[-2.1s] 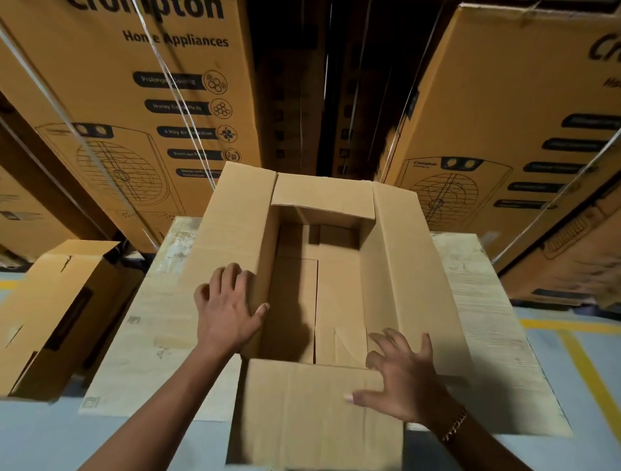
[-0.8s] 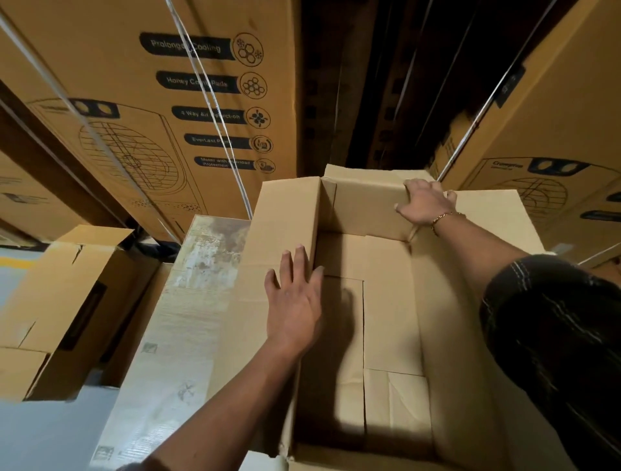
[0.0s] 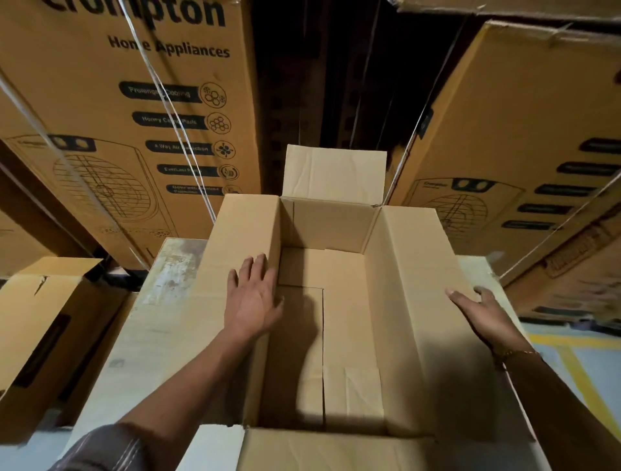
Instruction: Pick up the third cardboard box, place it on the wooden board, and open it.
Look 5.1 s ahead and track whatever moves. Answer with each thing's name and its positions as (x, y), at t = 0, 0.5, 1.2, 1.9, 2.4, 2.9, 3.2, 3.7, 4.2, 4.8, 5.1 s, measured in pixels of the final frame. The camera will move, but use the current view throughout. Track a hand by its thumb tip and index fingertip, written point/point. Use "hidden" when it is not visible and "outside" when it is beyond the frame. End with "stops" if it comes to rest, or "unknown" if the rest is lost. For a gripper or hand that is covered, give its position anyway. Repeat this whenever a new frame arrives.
tan cardboard box with Mi logo: (330, 316) (381, 329) (338, 362) (334, 362) (294, 343) (250, 322) (231, 319) (225, 317) (226, 311) (233, 311) (226, 308)
left hand: (284, 296)/(273, 265) (363, 347)/(340, 322) (267, 360)/(245, 308) (308, 386)/(265, 344) (212, 361)/(189, 319) (148, 335)/(148, 333) (240, 360)/(200, 274) (250, 365)/(214, 284) (247, 371)/(247, 321) (275, 408)/(246, 387) (272, 395)/(238, 371)
right hand: (445, 288)/(468, 290) (506, 280)/(487, 278) (401, 354)/(415, 317) (422, 380)/(389, 351) (320, 382)/(331, 320) (256, 372)/(288, 341) (266, 326)/(282, 342) (258, 315)/(274, 351) (260, 311)/(267, 344) (264, 306)/(276, 339) (259, 305)/(258, 342)

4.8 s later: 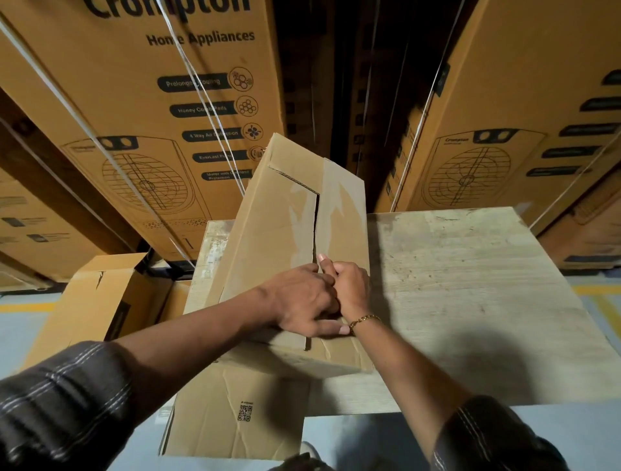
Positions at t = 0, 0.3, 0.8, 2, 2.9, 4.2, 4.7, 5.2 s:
tan cardboard box with Mi logo: (296, 257) (290, 255) (291, 251) (294, 263) (327, 265) (372, 263) (389, 272) (390, 272)
left hand: (348, 324)/(318, 316) (344, 313)/(308, 304) (345, 264)/(314, 281) (343, 222)/(312, 251) (369, 216)/(344, 239) (378, 298)/(363, 239) (358, 269)/(343, 287) (481, 315)/(453, 290)
right hand: (320, 253)/(332, 281) (316, 252)/(320, 283) (343, 258)/(341, 282) (380, 321)/(387, 359) (357, 432)/(367, 414) (364, 374)/(385, 351) (394, 384)/(406, 345) (434, 410)/(438, 387)

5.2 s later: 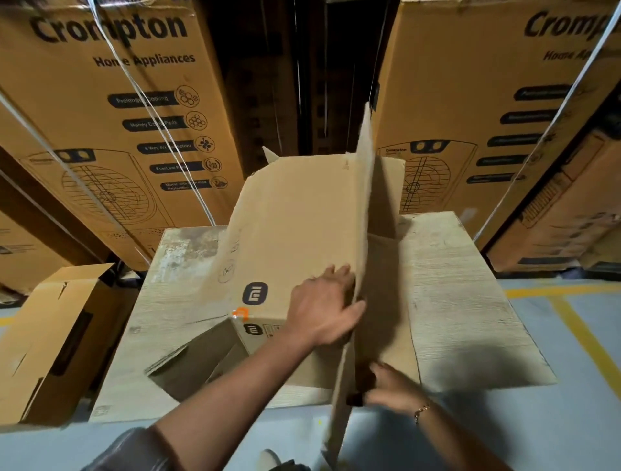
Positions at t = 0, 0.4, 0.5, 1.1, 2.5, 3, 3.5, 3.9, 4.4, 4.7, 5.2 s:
tan cardboard box with Mi logo: (306, 267) (324, 259) (327, 260) (321, 260) (313, 269) (322, 271) (325, 269) (322, 267) (325, 272) (318, 283) (310, 331)
left hand: (363, 298)/(348, 279) (392, 290)/(368, 266) (400, 294)/(371, 262) (280, 295)/(283, 260) (277, 310)/(262, 279) (276, 339)/(269, 292) (256, 372)/(236, 340) (243, 325)/(209, 333) (219, 307)/(205, 330) (208, 350)/(203, 372) (226, 423)/(215, 426)
right hand: (347, 395)/(362, 376) (401, 347)/(389, 344) (393, 335)/(379, 338) (404, 299)/(421, 293) (408, 332)/(410, 328) (423, 318)/(428, 318) (387, 356)/(400, 318) (396, 348)/(403, 360) (396, 335)/(398, 349) (416, 339)/(418, 351) (401, 392)/(416, 387)

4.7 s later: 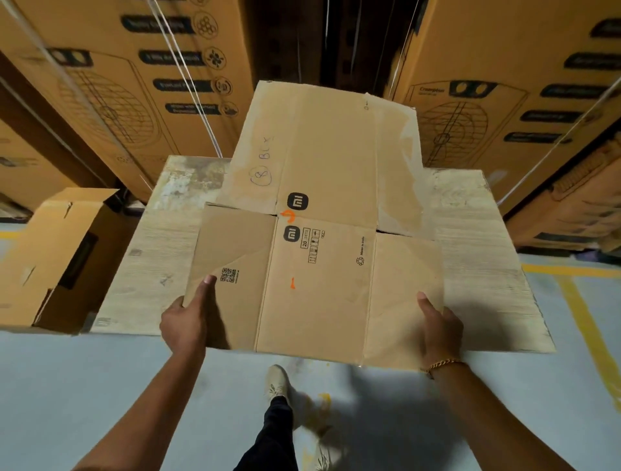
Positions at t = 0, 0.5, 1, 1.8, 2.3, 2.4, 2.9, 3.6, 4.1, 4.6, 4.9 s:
tan cardboard box with Mi logo: (325, 223) (310, 279) (305, 286) (310, 296) (167, 313) (107, 334) outside outside outside outside outside
left hand: (204, 276)/(199, 298) (219, 347)/(210, 349) (212, 342)/(205, 349) (207, 340)/(203, 372) (70, 445)/(94, 467) outside outside outside outside outside outside
right hand: (421, 292)/(420, 304) (395, 341)/(409, 339) (397, 338)/(403, 341) (427, 324)/(427, 355) (330, 295)/(345, 318) (292, 293)/(306, 311) (41, 356)/(78, 369) outside outside outside outside

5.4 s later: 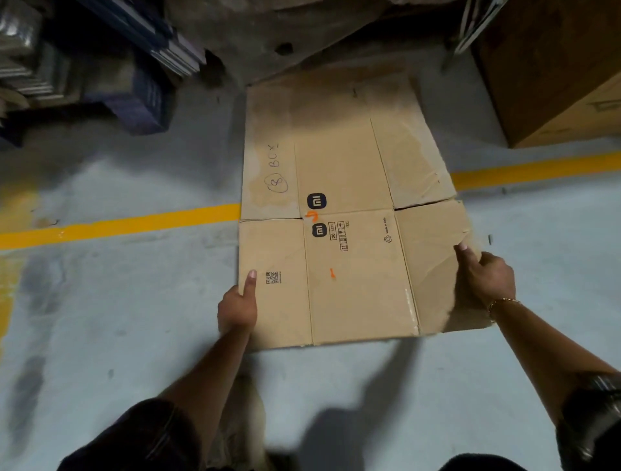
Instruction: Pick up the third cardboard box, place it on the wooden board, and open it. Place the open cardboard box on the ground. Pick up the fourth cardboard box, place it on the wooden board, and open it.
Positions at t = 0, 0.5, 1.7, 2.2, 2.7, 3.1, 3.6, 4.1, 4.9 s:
tan cardboard box with Mi logo: (349, 214) (359, 202) (359, 202) hidden hidden hidden hidden hidden hidden
left hand: (251, 270)/(247, 292) (297, 283)/(267, 263) unknown
right hand: (464, 243)/(469, 274) (419, 264)/(440, 248) unknown

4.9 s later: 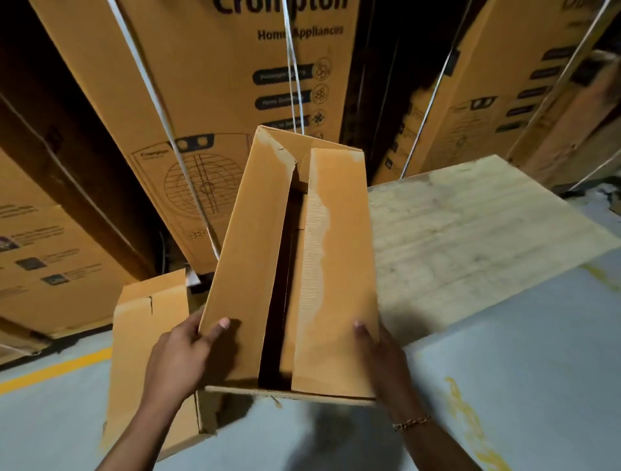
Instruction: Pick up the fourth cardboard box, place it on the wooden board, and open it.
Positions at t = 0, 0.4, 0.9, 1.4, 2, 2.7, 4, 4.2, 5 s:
orange-brown cardboard box: (299, 267) (414, 270) (456, 232) (468, 210) (472, 207) (478, 206) (475, 209) (474, 208) (487, 202)
left hand: (224, 319)/(211, 301) (385, 296)/(373, 291) (439, 247)/(432, 248) (479, 230)/(465, 229) (498, 227)/(476, 209) (514, 234)/(491, 231) (503, 234)/(469, 236) (512, 228)/(474, 232) (497, 227)/(485, 236)
right hand: (355, 321)/(358, 317) (507, 295)/(496, 299) (538, 232)/(528, 242) (541, 203)/(531, 212) (519, 218)/(506, 216) (591, 197)/(589, 189) (553, 221)/(537, 220) (537, 234)/(523, 244) (556, 170)/(562, 186)

